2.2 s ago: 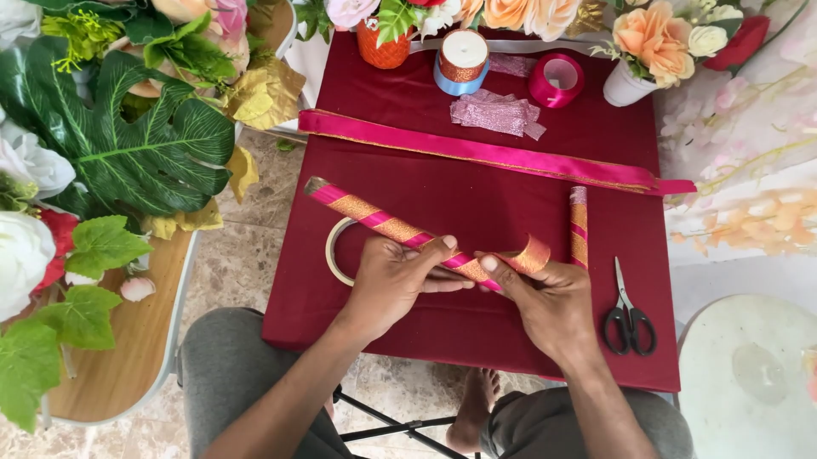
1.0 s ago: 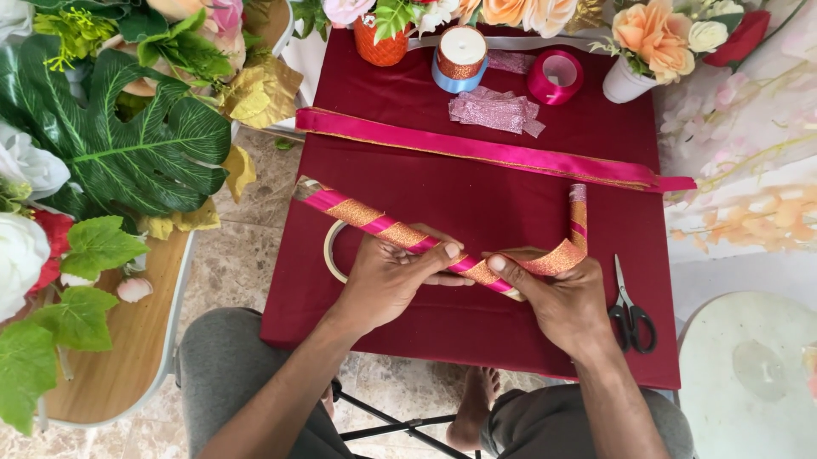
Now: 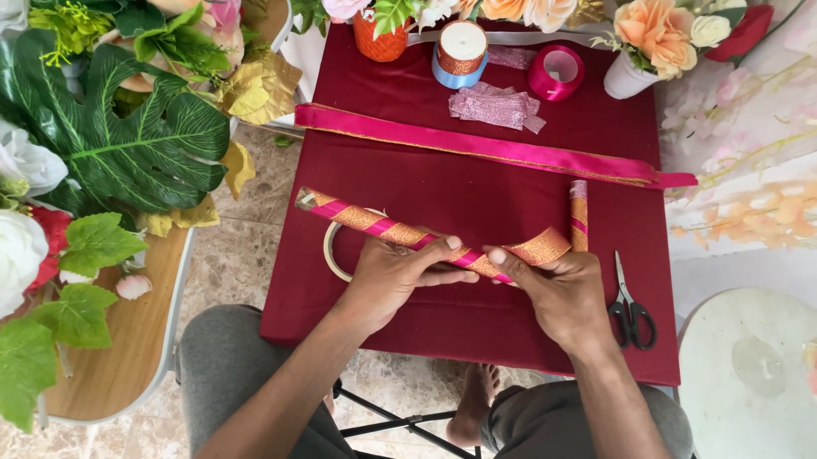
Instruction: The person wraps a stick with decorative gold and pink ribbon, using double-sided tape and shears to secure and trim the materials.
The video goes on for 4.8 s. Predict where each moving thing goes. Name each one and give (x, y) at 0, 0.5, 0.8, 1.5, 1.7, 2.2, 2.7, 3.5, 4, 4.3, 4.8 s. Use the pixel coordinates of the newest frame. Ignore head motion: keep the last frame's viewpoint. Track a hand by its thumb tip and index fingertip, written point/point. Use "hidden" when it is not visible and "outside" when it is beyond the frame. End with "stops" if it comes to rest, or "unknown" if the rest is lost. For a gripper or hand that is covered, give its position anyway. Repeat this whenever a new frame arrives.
stick wrapped in gold and pink ribbon: (411, 237) (409, 238) (406, 245) (404, 242) (403, 244) (397, 246) (397, 245) (390, 251) (388, 249) stops
left hand: (460, 249)/(457, 251) (462, 240)/(462, 244) (467, 243)/(461, 257) (466, 250)/(463, 251) (468, 245)/(459, 254) (469, 253)/(464, 250) (479, 276)/(470, 254) (467, 283)/(460, 252) (478, 278)/(473, 261) (466, 277)/(466, 261) (465, 288)/(466, 260)

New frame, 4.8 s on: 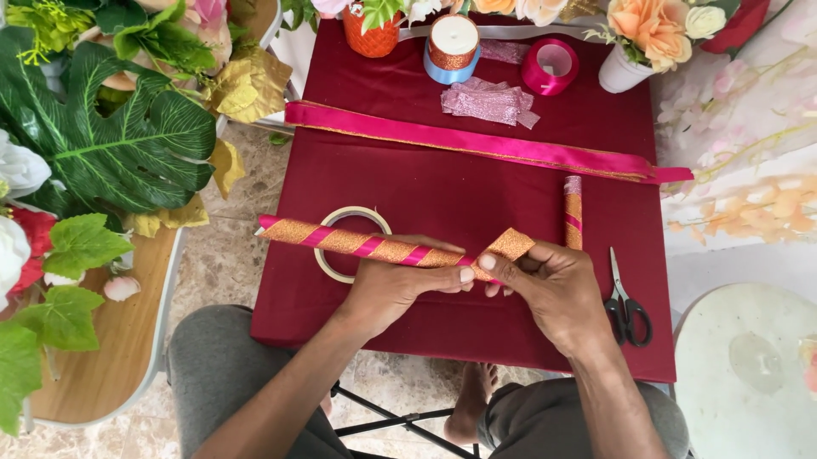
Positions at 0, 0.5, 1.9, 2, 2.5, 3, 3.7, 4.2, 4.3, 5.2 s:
stick wrapped in gold and pink ribbon: (380, 249) (379, 248) (373, 248) (372, 248) (370, 249) (372, 243) (381, 232) (375, 239) (375, 240) (386, 232)
left hand: (463, 283)/(465, 255) (473, 273)/(471, 252) (471, 275)/(467, 257) (470, 277)/(465, 258) (469, 280)/(466, 258) (467, 271)/(465, 251) (470, 263)/(460, 263) (469, 282)/(471, 268) (465, 284)/(470, 266) (460, 259)/(463, 241)

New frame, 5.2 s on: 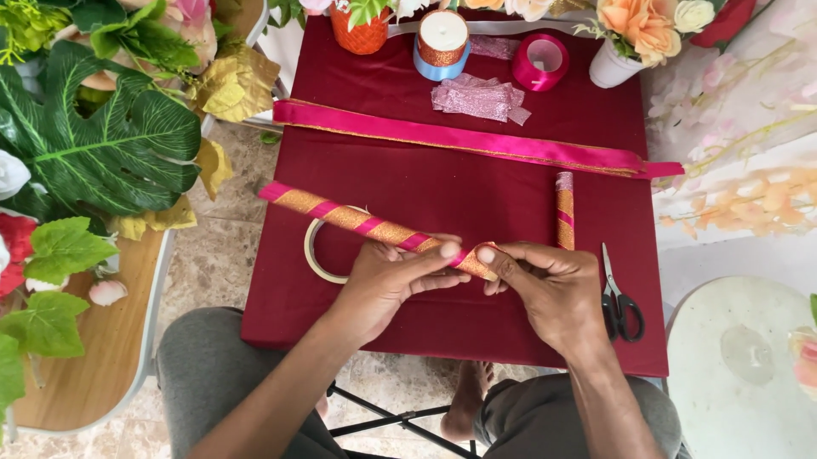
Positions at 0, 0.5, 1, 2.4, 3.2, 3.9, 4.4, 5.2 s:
stick wrapped in gold and pink ribbon: (379, 229) (368, 241) (353, 251) (356, 248) (384, 231) (412, 240) (406, 236) (381, 231)
left hand: (453, 255)/(457, 238) (463, 272)/(458, 254) (456, 286)/(454, 257) (462, 273)/(459, 252) (457, 265)/(456, 242) (472, 271)/(469, 252) (482, 278)/(480, 255) (492, 280)/(486, 260)
right hand: (482, 257)/(482, 256) (475, 263)/(474, 258) (472, 270)/(471, 251) (468, 289)/(469, 255) (574, 324)/(578, 307) outside outside (521, 286)/(519, 283)

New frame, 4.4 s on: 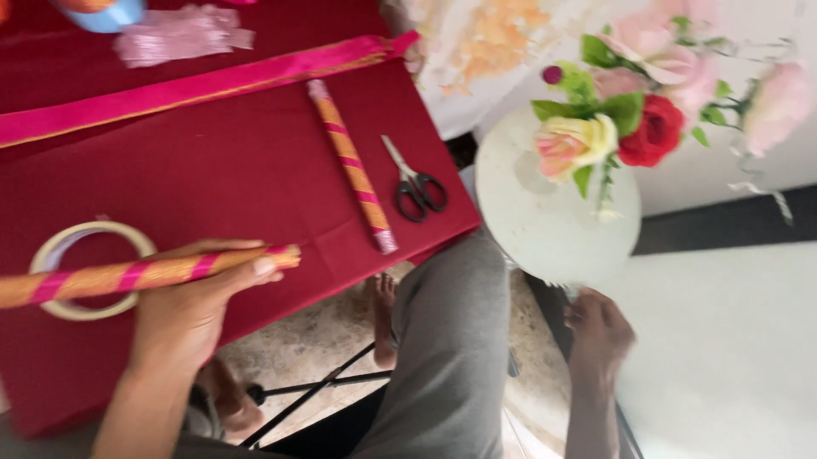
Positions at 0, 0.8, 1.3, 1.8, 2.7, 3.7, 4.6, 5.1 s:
stick wrapped in gold and pink ribbon: (140, 275) (85, 294) (86, 298) (87, 313) (169, 384) (204, 349) (187, 373) (176, 360)
pink glitter ribbon strip: hidden hidden hidden hidden hidden (178, 63) (228, 186) (241, 245)
left hand: (271, 268)/(258, 245) (260, 274)/(251, 253) (264, 279)/(251, 255) (263, 297)/(243, 266) (245, 335)/(262, 281) (185, 229)/(247, 247) (160, 245)/(248, 246) (176, 240)/(247, 246)
right hand: (582, 298)/(577, 291) (282, 269)/(280, 267) (279, 275)/(277, 270) (289, 288)/(269, 253) (310, 285)/(305, 271) (188, 69)/(202, 63) (227, 188)/(215, 174) (238, 240)/(244, 246)

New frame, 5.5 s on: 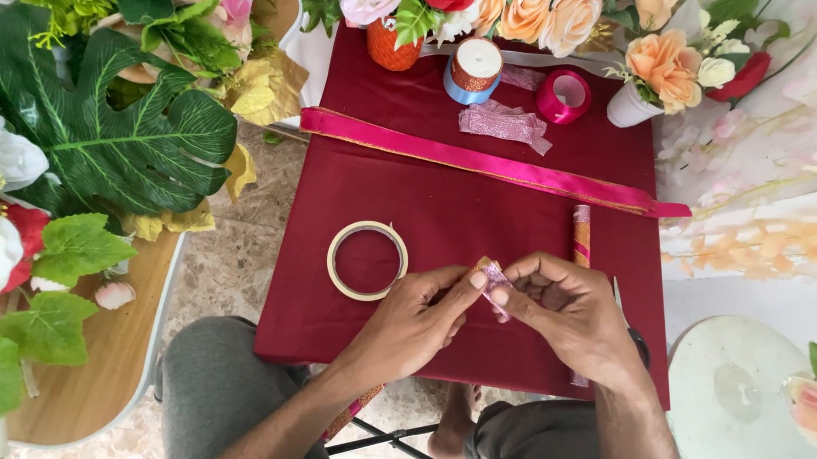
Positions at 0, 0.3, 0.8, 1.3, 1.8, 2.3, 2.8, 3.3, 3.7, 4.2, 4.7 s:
stick wrapped in gold and pink ribbon: (408, 353) (401, 343) (397, 351) (396, 348) (396, 347) (393, 339) (391, 339) (390, 336) (390, 339) (416, 341) (421, 340)
pink glitter ribbon strip: (497, 288) (492, 276) (504, 260) (544, 291) (505, 311) (503, 310) (499, 313) (500, 319) (505, 343) (514, 335) (517, 339)
left hand: (486, 276)/(500, 305) (465, 254)/(474, 288) (451, 244)/(454, 279) (460, 257)/(485, 270) (481, 279)/(487, 308) (480, 284)/(455, 333) (490, 294)/(500, 320) (497, 314)/(491, 338) (502, 334)/(496, 328) (504, 340)/(505, 324) (514, 339)/(506, 335)
right hand: (494, 294)/(490, 289) (505, 307)/(510, 305) (535, 274)/(541, 275) (561, 287)/(578, 283) (499, 302)/(495, 283) (494, 305)/(504, 295) (495, 306)/(502, 292) (497, 312)/(488, 289) (508, 338)/(499, 308) outside outside

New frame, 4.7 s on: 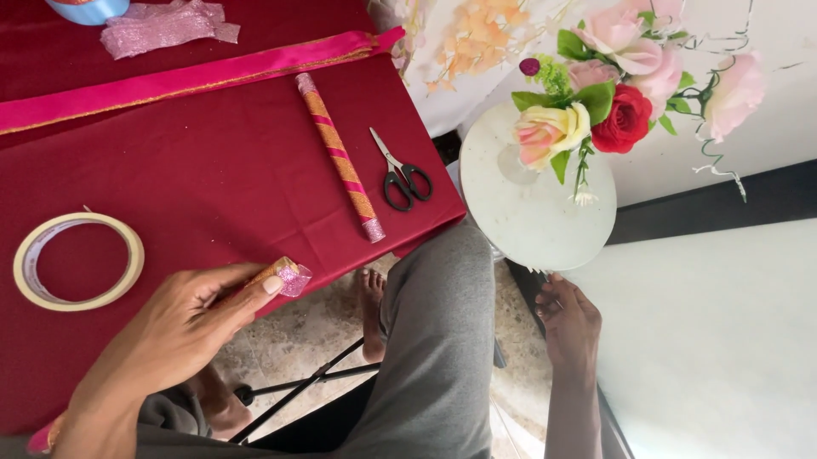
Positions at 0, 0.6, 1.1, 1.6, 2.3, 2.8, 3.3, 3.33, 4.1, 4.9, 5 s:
stick wrapped in gold and pink ribbon: (166, 354) (175, 352) (174, 355) (139, 373) (167, 377) (162, 380) (157, 392) (160, 388) (175, 380) (187, 377) (195, 356)
pink glitter ribbon strip: (292, 278) (300, 277) (303, 283) (274, 300) hidden hidden (221, 259) (219, 254) (202, 245) (219, 245) (217, 238)
left hand: (274, 285)/(290, 278) (284, 288)/(301, 285) (288, 298)/(297, 303) (276, 302)/(224, 347) (282, 312)/(267, 339) (246, 303)/(270, 307) (184, 258)/(233, 283) (182, 257)/(231, 281) (172, 251)/(216, 287) (189, 244)/(243, 298) (177, 247)/(233, 304)
right hand: (553, 276)/(547, 275) (559, 275)/(553, 275) (382, 289)/(380, 284) (261, 306)/(274, 311) (288, 311)/(286, 288) (283, 292)/(273, 280) (235, 293)/(214, 271) (233, 288)/(217, 270) (209, 252)/(216, 265) (223, 255)/(206, 249) (229, 247)/(215, 235)

